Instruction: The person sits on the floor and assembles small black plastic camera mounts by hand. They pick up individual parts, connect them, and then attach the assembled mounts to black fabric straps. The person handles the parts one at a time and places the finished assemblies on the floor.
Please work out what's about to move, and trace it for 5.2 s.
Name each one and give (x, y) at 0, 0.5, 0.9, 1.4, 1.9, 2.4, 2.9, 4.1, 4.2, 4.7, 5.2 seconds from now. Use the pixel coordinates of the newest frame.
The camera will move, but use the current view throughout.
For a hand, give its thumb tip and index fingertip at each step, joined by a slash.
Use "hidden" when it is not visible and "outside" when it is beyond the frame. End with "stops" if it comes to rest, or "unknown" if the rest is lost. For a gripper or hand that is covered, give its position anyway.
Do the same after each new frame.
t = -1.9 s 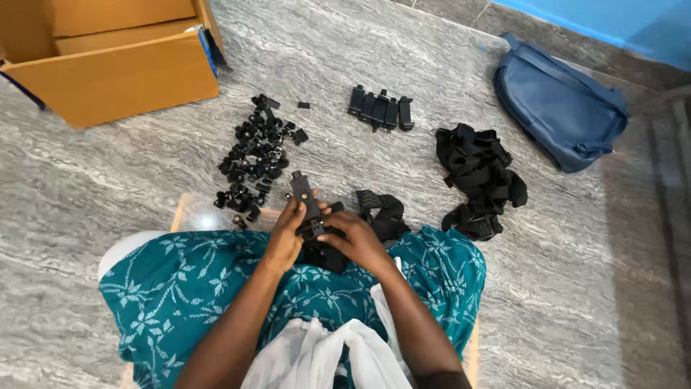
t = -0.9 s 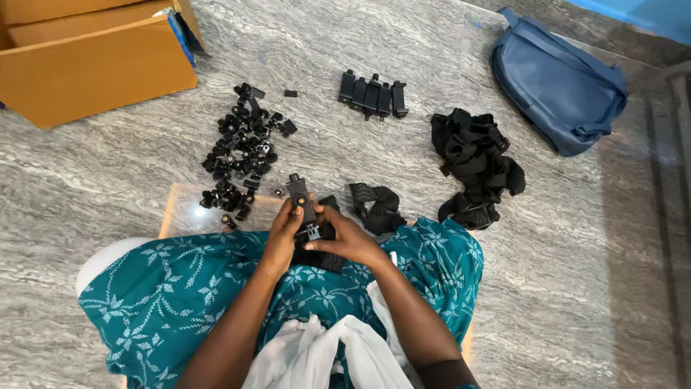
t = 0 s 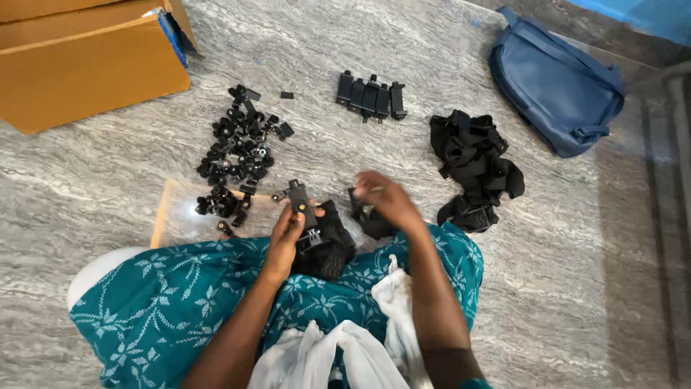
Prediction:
black phone clamp mount: (301, 205) (324, 211) (323, 208) (323, 207) (310, 202) (301, 206) (196, 138) (317, 164) (347, 225) (367, 343) (335, 351)
black head strap with mount base: (327, 249) (329, 238) (331, 233) (332, 231) (327, 243) (319, 262) (262, 279) (416, 321) (424, 324) (446, 383) outside
black phone clamp mount: (369, 97) (369, 97) (369, 97) (365, 98) (355, 136) (353, 152) stops
small black thumb screw: hidden hidden hidden hidden (355, 154) (353, 183) (351, 223) hidden hidden hidden hidden
left hand: (300, 215)/(311, 202) (323, 219)/(330, 210) (323, 217)/(330, 208) (323, 216)/(331, 207) (309, 210)/(320, 202) (290, 211)/(308, 203) (184, 159)/(222, 117) (296, 154)/(310, 159) (311, 188)/(320, 185) (343, 256)/(351, 249) (340, 249)/(338, 245)
right hand: (360, 193)/(358, 181) (365, 140)/(379, 106) (365, 136)/(377, 106) (355, 139)/(367, 109) (361, 160)/(357, 146) (344, 209)/(341, 194) (353, 221)/(348, 207) (565, 363)/(481, 227) (571, 362)/(472, 220) (561, 290)/(461, 190) (395, 329)/(398, 207)

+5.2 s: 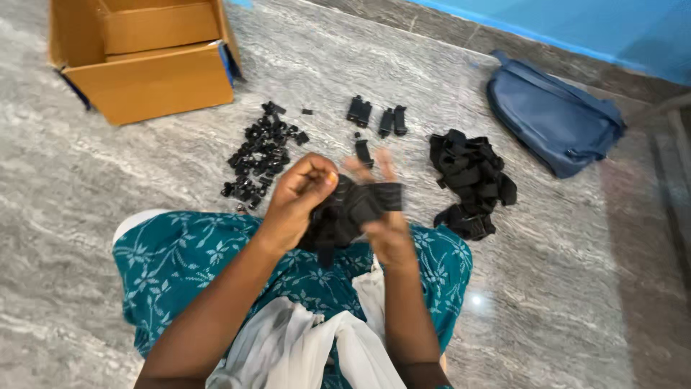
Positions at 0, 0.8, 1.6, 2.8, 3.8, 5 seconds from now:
black head strap with mount base: (348, 211) (320, 266) (362, 293) (346, 296) stops
black elastic head strap: (468, 157) (477, 177) (529, 151) (354, 174) (359, 198) (334, 204)
left hand: (335, 181)/(334, 180) (348, 317)/(356, 307) (371, 335)/(377, 316) (312, 187)/(297, 164) (333, 200)/(326, 194) (286, 196)/(288, 188)
right hand: (366, 226)/(377, 153) (458, 186)/(462, 182) (556, 177)/(564, 170) (411, 193)/(420, 170) (401, 215)/(381, 205) (375, 277)/(370, 240)

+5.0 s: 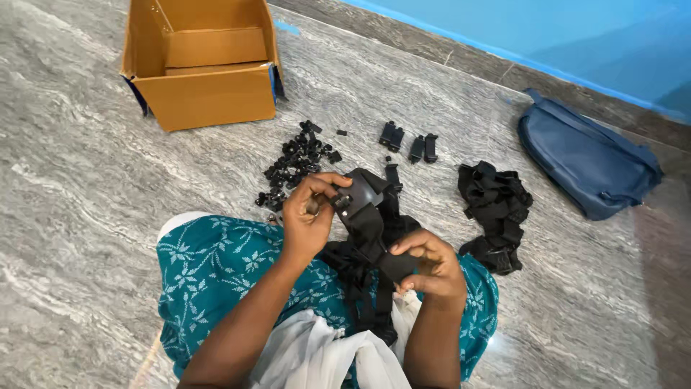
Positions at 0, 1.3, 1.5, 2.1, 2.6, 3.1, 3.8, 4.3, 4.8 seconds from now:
black elastic head strap: (367, 216) (365, 211) (362, 210) (355, 212) (356, 206) (452, 218) (446, 228) stops
black elastic head strap: (502, 229) (502, 229) (502, 229) (502, 229) (502, 229) (502, 229) (497, 239) (486, 216) (432, 207)
left hand: (327, 203)/(332, 195) (344, 220)/(340, 206) (345, 218)/(340, 206) (346, 226)/(352, 218) (312, 188)/(305, 181) (356, 262)/(360, 252) (362, 274)/(364, 266) (388, 265)/(390, 253) (398, 249)/(396, 226)
right hand: (407, 286)/(403, 251) (370, 223)/(356, 217) (373, 222)/(358, 214) (374, 220)/(356, 212) (378, 256)/(365, 236) (417, 216)/(423, 213) (478, 238)/(489, 236) (526, 221)/(528, 202) (479, 230)/(451, 180)

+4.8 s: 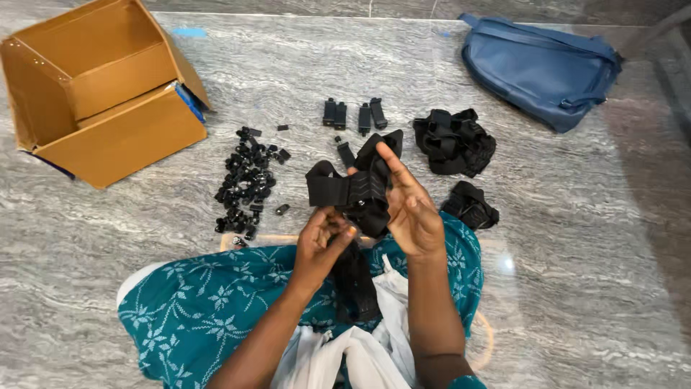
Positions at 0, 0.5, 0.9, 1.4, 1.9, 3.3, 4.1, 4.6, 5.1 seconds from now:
black head strap with mount base: (354, 286) (354, 286) (354, 286) (354, 286) (354, 286) (354, 286) (352, 301) (317, 266) (227, 236)
black elastic head strap: (356, 189) (327, 194) (302, 198) (291, 239) (333, 235) (445, 210) stops
black elastic head strap: (466, 146) (466, 146) (466, 146) (466, 146) (466, 146) (473, 140) (513, 187) (477, 180) (477, 180)
left hand: (354, 231)/(347, 208) (320, 228)/(293, 178) (260, 206)/(259, 192) (218, 221)/(245, 233) (312, 228)/(319, 219) (364, 248)/(369, 239) (331, 329)/(354, 297) (296, 279)/(317, 253) (179, 211)/(186, 191)
right hand: (409, 198)/(377, 148) (355, 216)/(351, 162) (375, 221)/(385, 220) (392, 286)/(379, 264) (355, 221)/(334, 194) (489, 152)/(494, 138) (506, 176)/(534, 177) (395, 180)/(396, 158) (305, 279)/(282, 246)

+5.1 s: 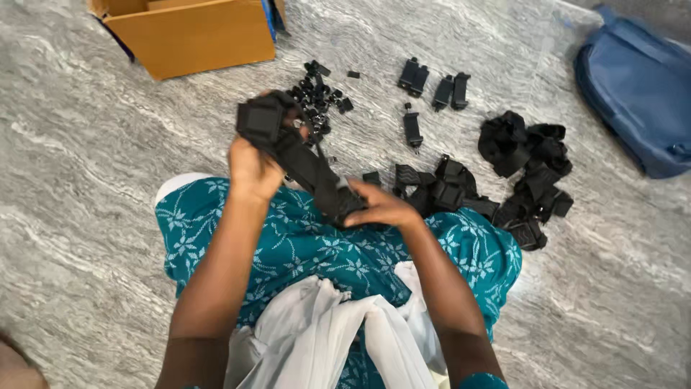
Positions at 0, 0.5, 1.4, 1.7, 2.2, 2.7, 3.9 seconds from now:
black phone clamp mount: hidden hidden (343, 153) (330, 147) (352, 158) (355, 157) (363, 163)
black head strap with mount base: (294, 157) (316, 210) (325, 207) (333, 197) (340, 205) (344, 206) (347, 205)
small black thumb screw: hidden hidden hidden (349, 172) (356, 186) (359, 183) (366, 190)
left hand: (255, 114)/(268, 96) (259, 245)/(269, 254) (334, 187)/(346, 179) (335, 180)/(331, 159) (350, 200)/(347, 170) (347, 184)/(355, 180) (360, 211)/(349, 190)
right hand: (347, 225)/(335, 186) (361, 182)/(350, 178) (365, 169)/(355, 162) (356, 176)/(356, 160) (357, 189)/(359, 186) (357, 186)/(361, 187) (365, 191)/(367, 195)

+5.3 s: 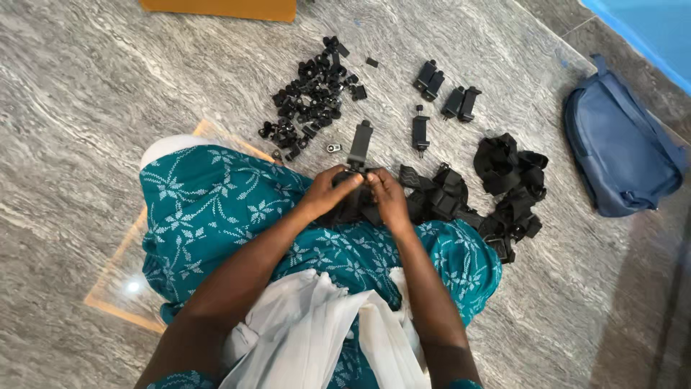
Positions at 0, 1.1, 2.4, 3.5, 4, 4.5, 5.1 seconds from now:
black phone clamp mount: (360, 144) (372, 161) (374, 161) (370, 153) stops
black head strap with mount base: (350, 197) (358, 204) stops
small black thumb screw: (367, 174) (374, 191) (371, 190) (370, 184) stops
left hand: (357, 180)/(355, 181) (366, 209)/(365, 185) (370, 216)/(366, 191) (369, 208)/(364, 181) stops
right hand: (370, 176)/(366, 182) (387, 175)/(371, 177) (382, 192)/(377, 201) (372, 193)/(375, 188) (378, 185)/(375, 194) (374, 191)/(375, 189) (373, 191)/(376, 183)

